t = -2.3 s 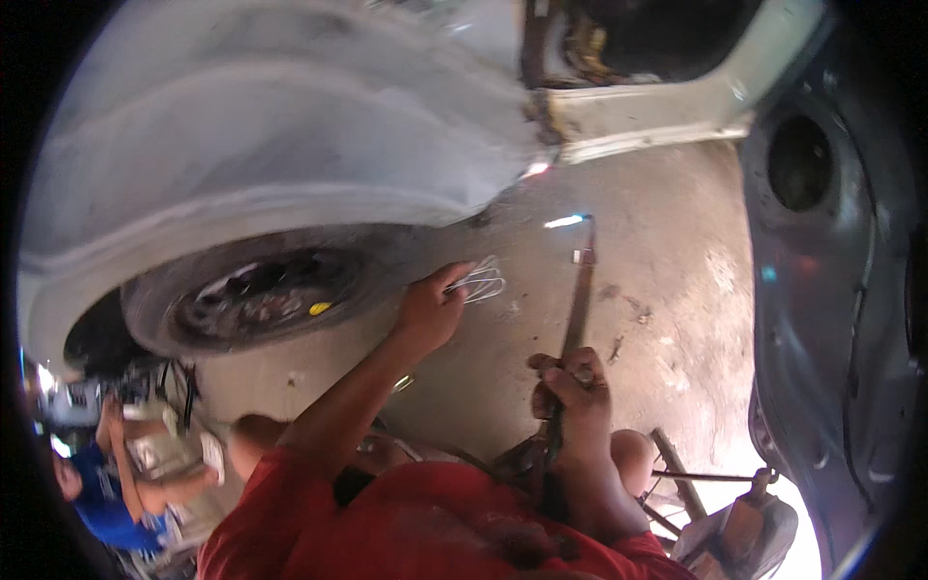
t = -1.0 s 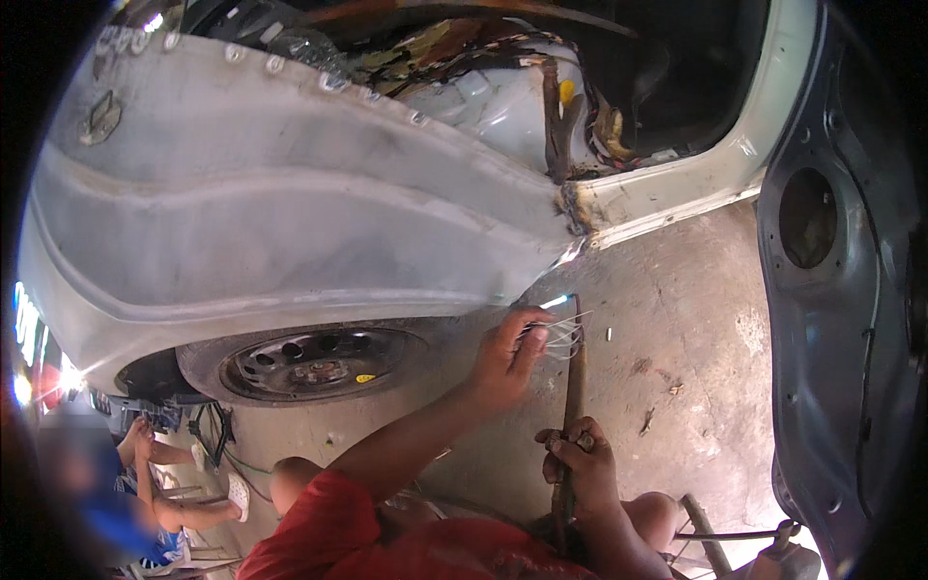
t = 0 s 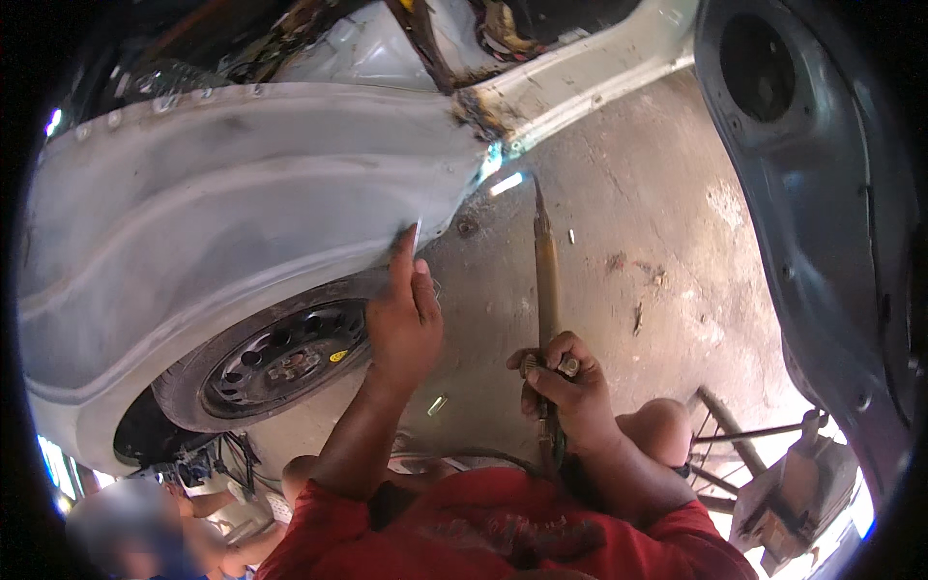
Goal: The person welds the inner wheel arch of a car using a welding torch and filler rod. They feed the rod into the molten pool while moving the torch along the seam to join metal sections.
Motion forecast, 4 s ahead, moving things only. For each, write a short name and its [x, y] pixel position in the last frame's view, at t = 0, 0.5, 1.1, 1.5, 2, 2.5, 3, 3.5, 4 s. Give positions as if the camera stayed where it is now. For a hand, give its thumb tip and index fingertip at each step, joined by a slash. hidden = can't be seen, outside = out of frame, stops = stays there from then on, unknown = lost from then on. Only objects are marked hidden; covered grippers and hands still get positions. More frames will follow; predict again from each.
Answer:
brass gas welding torch: [548, 307] [529, 258] [533, 247] [527, 246] stops
coiled metal filler wire: [420, 261] [420, 218] [439, 217] [434, 211] [432, 211] [430, 208] stops
left hand: [421, 268]/[413, 237] [428, 219]/[438, 201] [447, 219]/[452, 203] [444, 217]/[448, 201] stops
right hand: [532, 372]/[552, 363] [517, 337]/[543, 320] [531, 315]/[552, 300] [530, 315]/[551, 300] [530, 318]/[551, 303] [530, 316]/[550, 305] [526, 315]/[545, 305] stops

